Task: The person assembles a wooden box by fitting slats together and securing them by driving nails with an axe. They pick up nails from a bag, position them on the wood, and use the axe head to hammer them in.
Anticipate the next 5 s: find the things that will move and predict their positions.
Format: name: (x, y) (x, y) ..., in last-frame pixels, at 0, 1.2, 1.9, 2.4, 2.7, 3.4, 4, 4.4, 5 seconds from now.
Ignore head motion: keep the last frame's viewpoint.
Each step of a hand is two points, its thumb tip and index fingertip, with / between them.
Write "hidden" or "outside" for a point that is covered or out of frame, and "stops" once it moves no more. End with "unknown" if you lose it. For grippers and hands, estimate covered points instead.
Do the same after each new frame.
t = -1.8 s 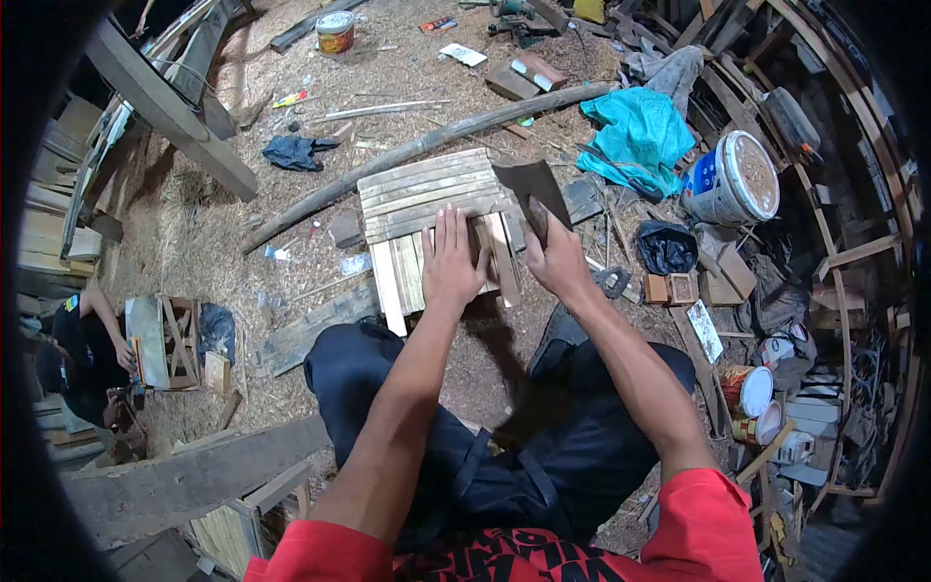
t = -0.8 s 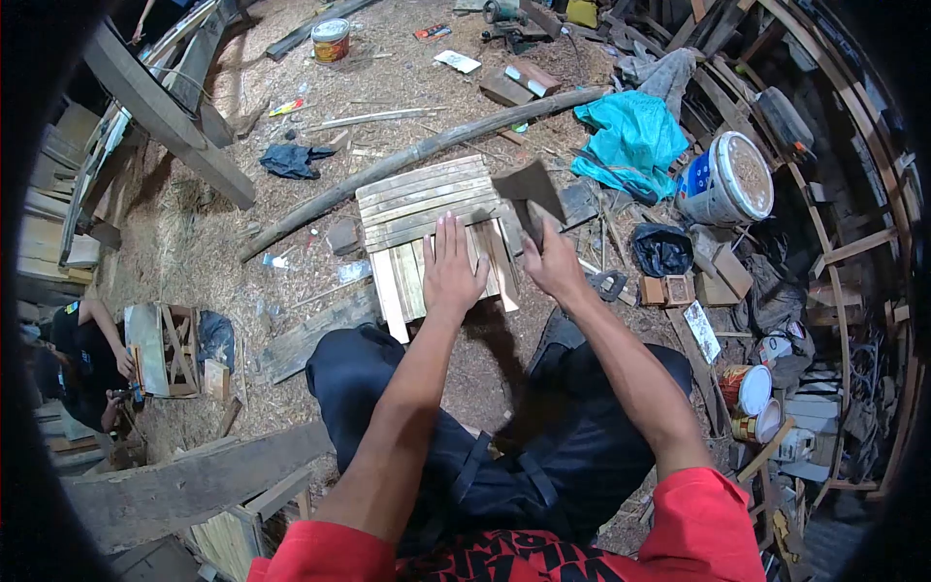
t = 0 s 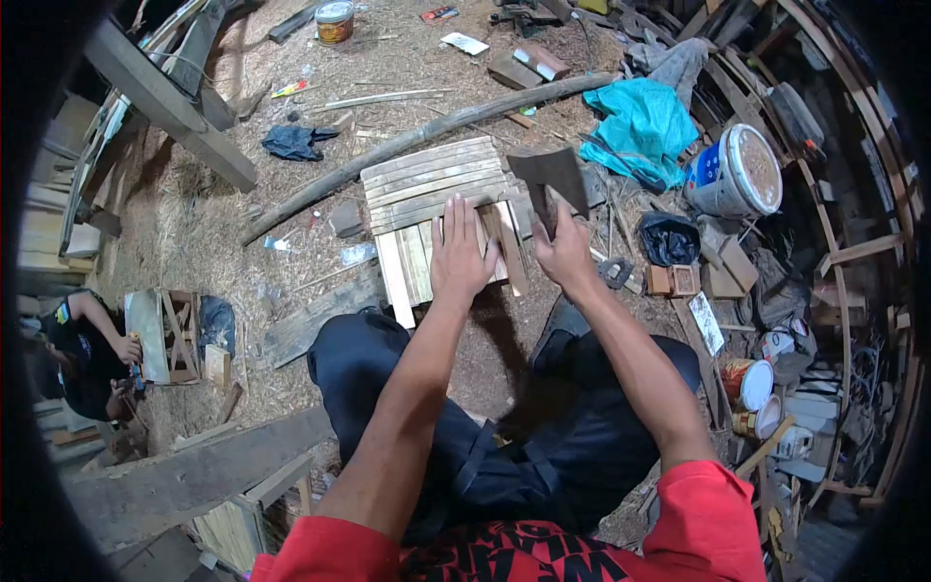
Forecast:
axe with wooden handle: (544, 204) (543, 226) (503, 224) (546, 219) (530, 225) (566, 197) (528, 180) (523, 182) (531, 192)
left hand: (492, 243)/(466, 202) (482, 229)/(465, 192) (471, 218)/(455, 178) (474, 215)/(466, 179) (474, 214)/(470, 181) (497, 201)/(473, 170) (504, 198)/(485, 165) (503, 192)/(494, 190) (500, 195)/(492, 193)
right hand: (534, 219)/(544, 196) (530, 229)/(522, 242) (501, 207)/(489, 216) (551, 232)/(552, 207) (551, 237)/(539, 213) (557, 213)/(567, 198) (507, 187)/(521, 195) (508, 185)/(517, 190) (533, 213)/(547, 208)

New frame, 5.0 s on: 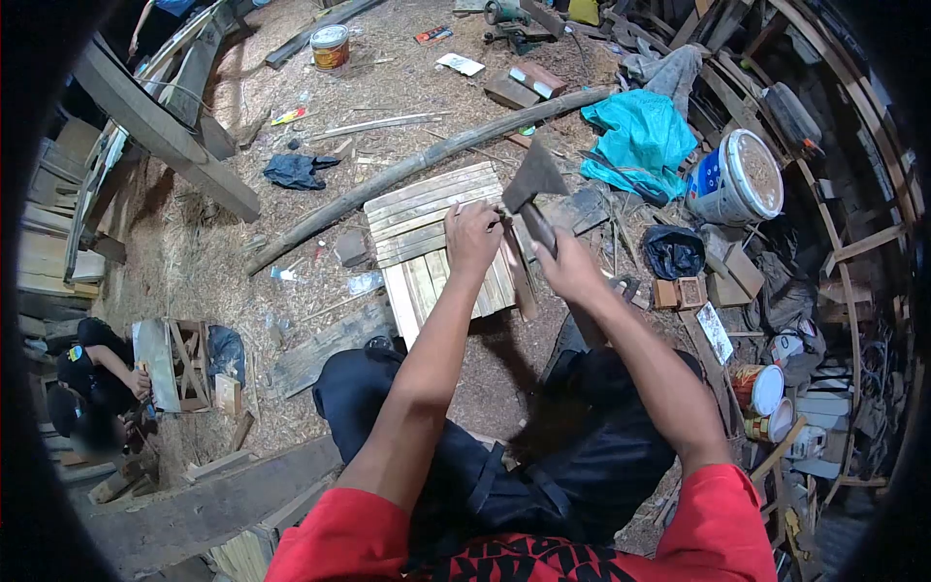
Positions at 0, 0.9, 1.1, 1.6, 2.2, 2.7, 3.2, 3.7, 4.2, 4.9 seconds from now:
axe with wooden handle: (535, 221) (538, 219) (529, 227) (530, 229) (532, 222) (541, 226) (533, 227) (559, 223) (536, 227) (539, 226)
left hand: (504, 223)/(496, 221) (499, 220)/(496, 216) (495, 226)/(493, 214) (486, 227)/(485, 192) (482, 227)/(482, 189) (480, 225)/(481, 188) stops
right hand: (539, 243)/(552, 236) (541, 240)/(550, 232) (531, 251)/(543, 240) (532, 249)/(543, 244) (536, 245)/(544, 230) (538, 247)/(540, 223) (543, 251)/(548, 239) (545, 239)/(552, 218) (540, 249)/(545, 234) (543, 243)/(544, 219)

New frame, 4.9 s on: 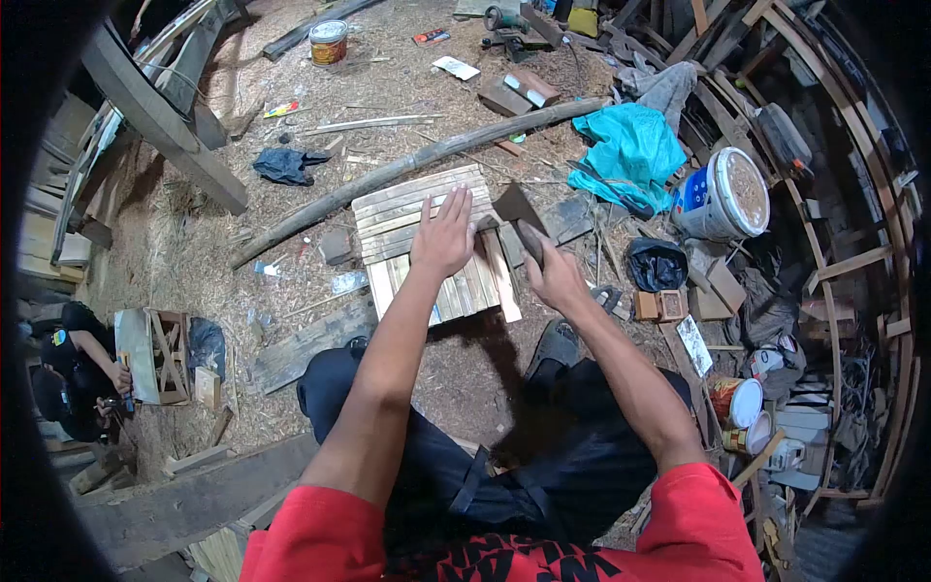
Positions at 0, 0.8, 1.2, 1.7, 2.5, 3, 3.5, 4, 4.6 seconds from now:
axe with wooden handle: (525, 234) (538, 224) (547, 234) (527, 238) (541, 222) (534, 228) (526, 226) (539, 206) (536, 211)
right hand: (528, 252)/(530, 227) (529, 244)/(537, 224) (530, 247)/(539, 222) (532, 261)/(537, 238) (532, 241)/(540, 218) (523, 249)/(528, 225) (526, 246)/(532, 230) (529, 229)/(538, 211) (526, 231)/(539, 232)

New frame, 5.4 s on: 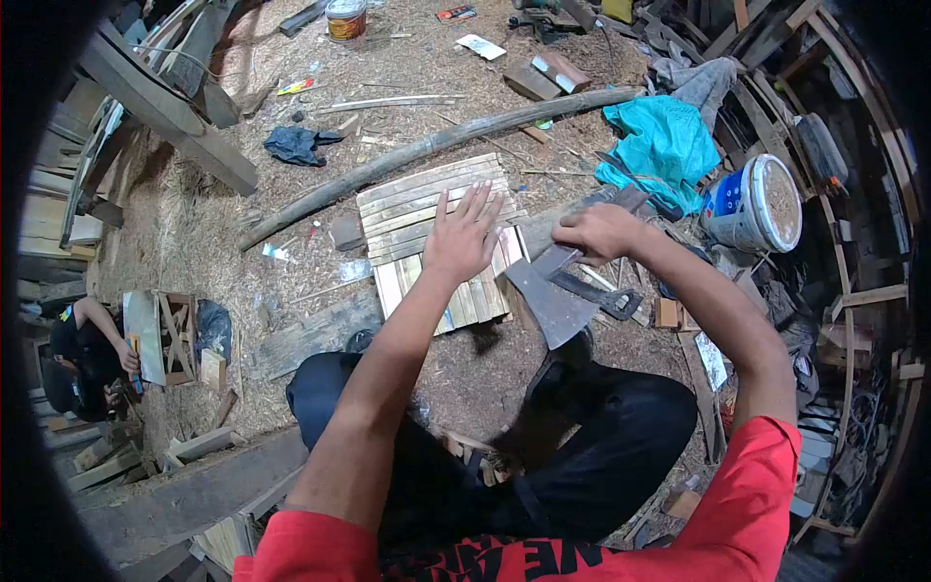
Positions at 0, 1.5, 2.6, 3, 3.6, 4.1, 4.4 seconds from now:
axe with wooden handle: (564, 255) (545, 255) (549, 219) (550, 217) (547, 238) (541, 240) (535, 243)
left hand: (497, 229)/(500, 191) (501, 229)/(502, 202) (506, 225)/(504, 215) stops
right hand: (577, 255)/(564, 232) (542, 276)/(555, 259) (527, 217)/(532, 222) (533, 221)/(541, 223) (539, 260)/(553, 232) stops

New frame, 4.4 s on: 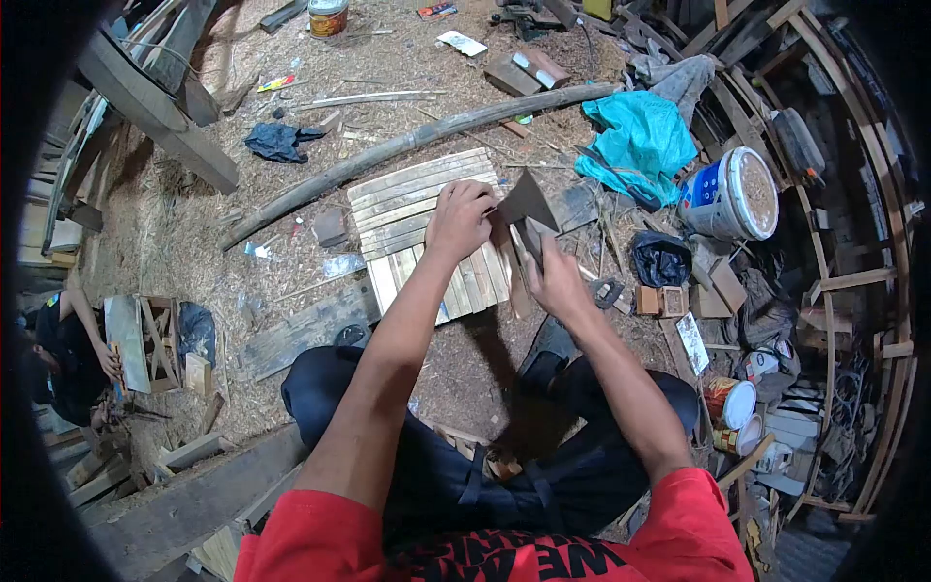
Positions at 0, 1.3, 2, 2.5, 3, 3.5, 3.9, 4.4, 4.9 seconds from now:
axe with wooden handle: (527, 231) (539, 238) (567, 278) (561, 309) (534, 209) (511, 268) (512, 264) (494, 255) (503, 260)
slatted wooden box: (429, 234) (429, 234) (440, 239) (464, 291) (467, 306) (467, 313) (459, 308) stops
left hand: (487, 215)/(492, 203) (473, 190)/(455, 157) (472, 179)/(429, 155) (450, 218)/(396, 226) (407, 281)/(398, 299) (408, 286)/(400, 297) (404, 277)/(396, 295) (400, 271)/(392, 293) (401, 271)/(392, 288)
right hand: (531, 251)/(541, 225) (540, 258)/(537, 236) (538, 285)/(559, 281) (553, 288)/(547, 291) (513, 221)/(529, 210) (507, 285)/(520, 257) (505, 290)/(523, 261) (493, 282)/(510, 245) (499, 284)/(515, 253)

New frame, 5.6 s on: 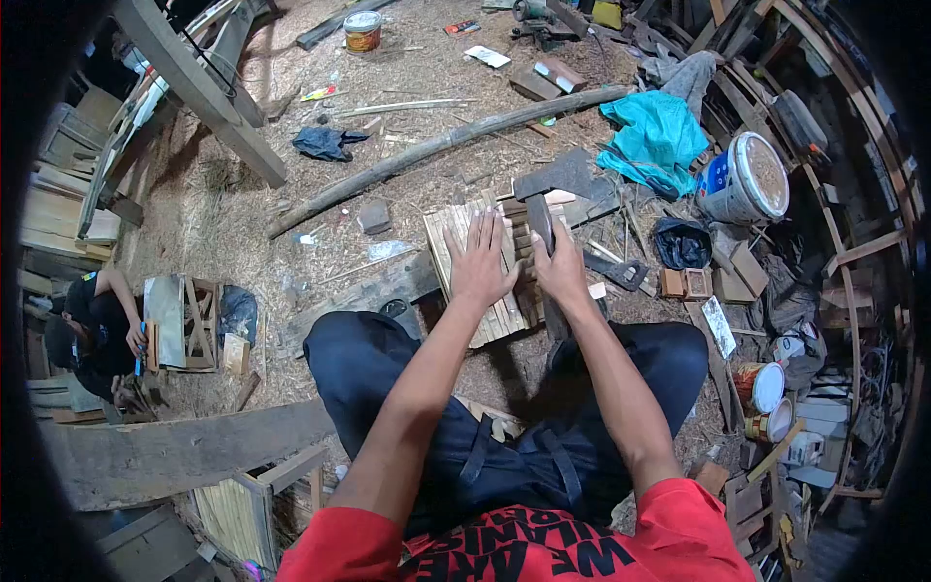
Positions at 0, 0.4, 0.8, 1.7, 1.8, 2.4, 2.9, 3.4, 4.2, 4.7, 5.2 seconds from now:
axe with wooden handle: (540, 217) (550, 222) (544, 215) (549, 196) (523, 208) (507, 176) (521, 175) (558, 219) (517, 207) (605, 269) (588, 282)
slatted wooden box: (498, 266) (498, 266) (498, 266) (498, 266) (498, 266) (498, 266) (498, 266) (498, 266) (498, 266) (498, 266) (515, 259)
left hand: (517, 264)/(497, 215) (511, 241)/(492, 207) (515, 262)/(500, 212) stops
right hand: (537, 235)/(548, 214) (547, 236)/(558, 213) (545, 236)/(558, 213) (540, 214)/(555, 191) (529, 224)/(540, 199) (533, 195)/(517, 167) (545, 198)/(531, 170) (548, 246)/(557, 228) (520, 220)/(531, 214) (592, 278)/(604, 276) (575, 284)/(575, 288)

